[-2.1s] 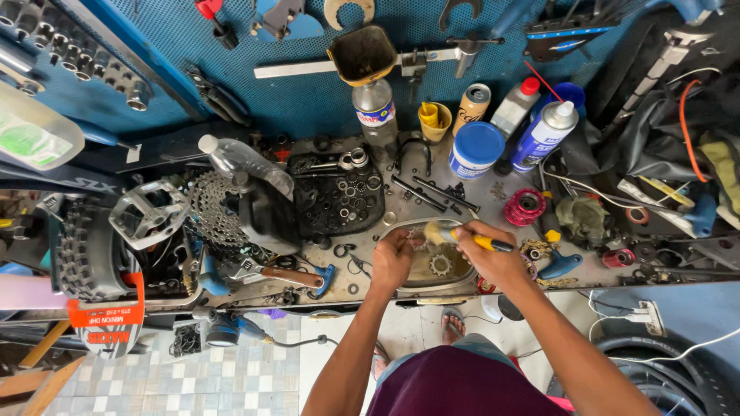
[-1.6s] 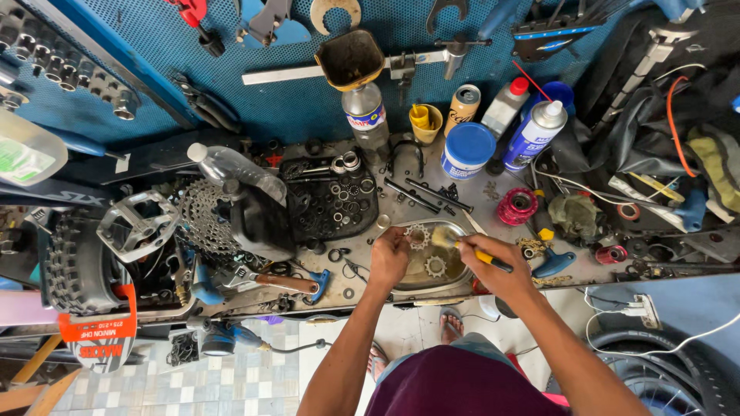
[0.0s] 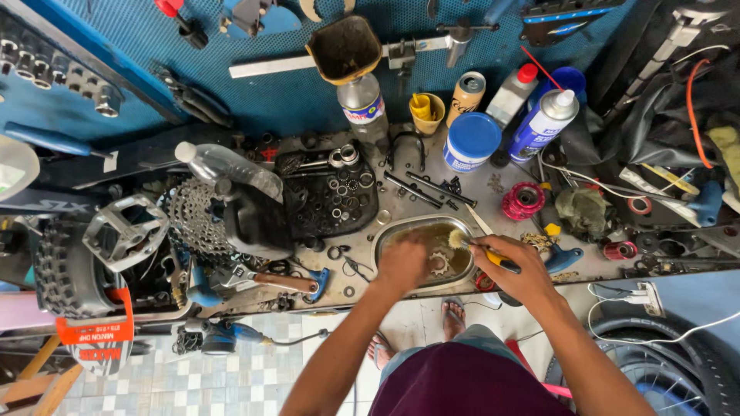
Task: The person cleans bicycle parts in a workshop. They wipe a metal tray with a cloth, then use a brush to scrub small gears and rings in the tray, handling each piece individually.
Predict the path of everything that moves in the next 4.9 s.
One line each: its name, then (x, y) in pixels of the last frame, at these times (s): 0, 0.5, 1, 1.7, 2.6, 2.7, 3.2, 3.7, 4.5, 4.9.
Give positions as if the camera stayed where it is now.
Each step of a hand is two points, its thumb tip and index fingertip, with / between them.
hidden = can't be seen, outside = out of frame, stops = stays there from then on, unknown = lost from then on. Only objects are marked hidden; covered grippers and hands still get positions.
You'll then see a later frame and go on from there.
yellow-handled brush: (483, 252) (476, 246) (461, 250) (470, 246) (472, 250) (471, 255) (463, 243) (468, 242) (455, 266) (470, 254)
small silver sprocket: (437, 263) (417, 242) (414, 240) (411, 242) (411, 239) (417, 245) (416, 241) (412, 237) (409, 251) (411, 244)
left hand: (439, 264)/(435, 243) (413, 247)/(411, 231) (412, 239)/(411, 231) (405, 243)/(413, 231) (412, 241)/(413, 230) (420, 248)/(422, 239) (416, 245)/(416, 238) (410, 232)/(413, 227) (406, 243)/(411, 242) (411, 258)/(409, 227)
right hand: (473, 254)/(475, 243) (465, 248)/(467, 245) (448, 252)/(447, 242) (463, 248)/(464, 237) (462, 251)/(463, 240) (462, 259)/(465, 247) (449, 244)/(448, 236) (457, 244)/(452, 245) (450, 272)/(444, 257) (459, 258)/(460, 248)

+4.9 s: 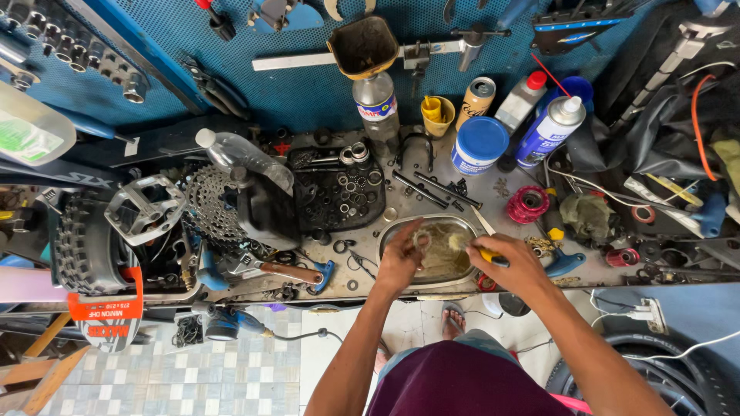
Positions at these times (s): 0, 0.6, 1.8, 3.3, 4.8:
yellow-handled brush: (480, 251) (471, 241) (495, 258) (473, 253) (484, 245)
small silver sprocket: hidden hidden (403, 249) (413, 245) (430, 236)
left hand: (420, 254)/(419, 224) (421, 240)/(422, 240) (302, 153)/(301, 154) (412, 243)/(416, 233) (423, 239)/(429, 230)
right hand: (469, 254)/(470, 245) (460, 242)/(459, 236) (485, 256)/(486, 247) (463, 257)/(465, 247) (473, 250)/(476, 240)

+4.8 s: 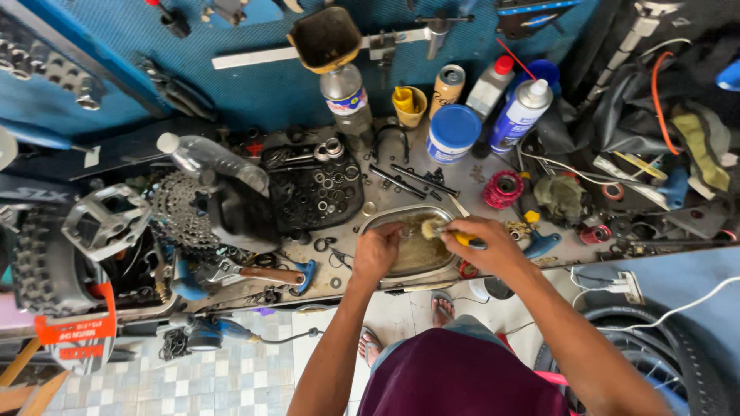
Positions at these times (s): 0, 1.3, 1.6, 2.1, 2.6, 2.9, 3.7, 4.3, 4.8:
yellow-handled brush: (454, 236) (445, 249) (444, 243) (449, 254) (456, 257) (468, 259) (462, 254) (468, 252) (476, 252)
left hand: (397, 235)/(402, 226) (396, 235)/(397, 229) (399, 238)/(397, 231) (404, 235)/(399, 225) (279, 155)/(279, 161) (274, 151)/(269, 148) (321, 157)/(313, 158) (385, 195)/(381, 179) (392, 193)/(398, 179)
right hand: (445, 242)/(447, 232) (434, 246)/(432, 243) (434, 243)/(433, 238) (439, 255)/(442, 245) (448, 259)/(449, 248) (457, 261)/(459, 248) (451, 258)/(452, 246) (458, 256)/(459, 244) (468, 256)/(469, 244)

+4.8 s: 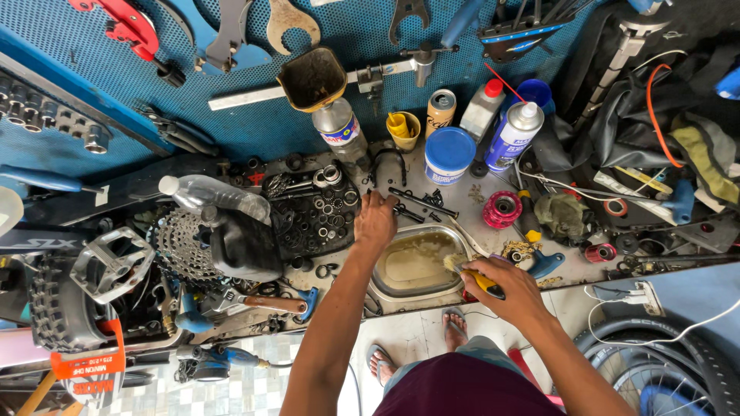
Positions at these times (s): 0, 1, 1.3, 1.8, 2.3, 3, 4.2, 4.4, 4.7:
thick black axle tube: (407, 213) (428, 212) (446, 205) (438, 208) stops
left hand: (390, 215)/(395, 201) (417, 212)/(423, 194) (434, 210)/(435, 201) (383, 203)/(383, 196) (399, 212)/(393, 203) (403, 205)/(408, 199) (405, 215)/(399, 200) (400, 208)/(399, 195) (399, 207)/(401, 194)

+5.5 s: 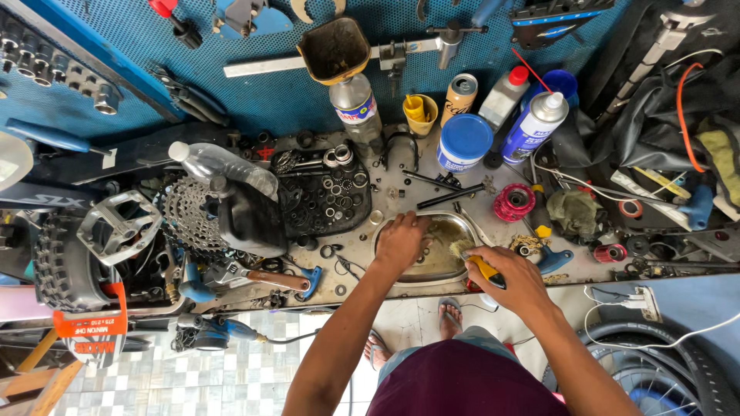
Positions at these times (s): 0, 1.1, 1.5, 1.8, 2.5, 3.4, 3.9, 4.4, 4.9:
yellow-handled brush: (478, 263) (458, 237) (460, 243) (462, 243) (459, 229) (463, 247) (475, 257) (484, 260) (471, 257)
left hand: (430, 242)/(426, 222) (417, 235)/(421, 229) (411, 226)/(415, 216) (402, 229)/(409, 220) (403, 236)/(407, 222) (401, 233)/(398, 229) (320, 168)/(319, 167) (285, 150)/(283, 152) (372, 219)/(375, 208)
right hand: (468, 268)/(470, 255) (447, 230)/(445, 232) (445, 238)/(445, 243) (448, 242)/(451, 236) (441, 223)/(442, 227) (449, 243)/(452, 240) (463, 254)/(466, 245) (471, 256)/(475, 247) (459, 257)/(463, 248)

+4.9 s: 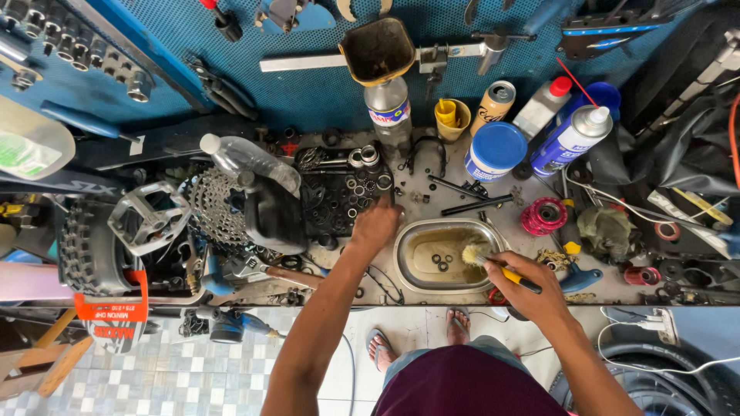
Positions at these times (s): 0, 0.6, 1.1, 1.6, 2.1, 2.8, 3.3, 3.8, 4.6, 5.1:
yellow-handled brush: (502, 270) (483, 265) (488, 261) (507, 249) (504, 258) (478, 252) (483, 258) (495, 252) (487, 253) (493, 251)
wide silver spacer ring: (399, 211) (395, 210) (408, 219) (438, 237) (433, 238) (427, 239) (431, 238) (434, 240) (433, 251) (436, 248)
left hand: (397, 222)/(400, 211) (396, 220)/(396, 205) (412, 222)/(409, 218) (435, 249)/(446, 235) (460, 260)/(462, 248) (429, 240)/(431, 235) (433, 242)/(432, 239) (434, 245)/(432, 242) (429, 255)/(433, 247) (435, 254)/(434, 248)
right hand: (489, 269)/(493, 260) (471, 269)/(475, 256) (477, 265)/(484, 255) (492, 245)/(492, 237) (494, 260)/(498, 251) (468, 247)/(465, 241) (471, 255)/(470, 244) (481, 250)/(481, 242) (470, 243)/(472, 246) (473, 241)/(476, 247)

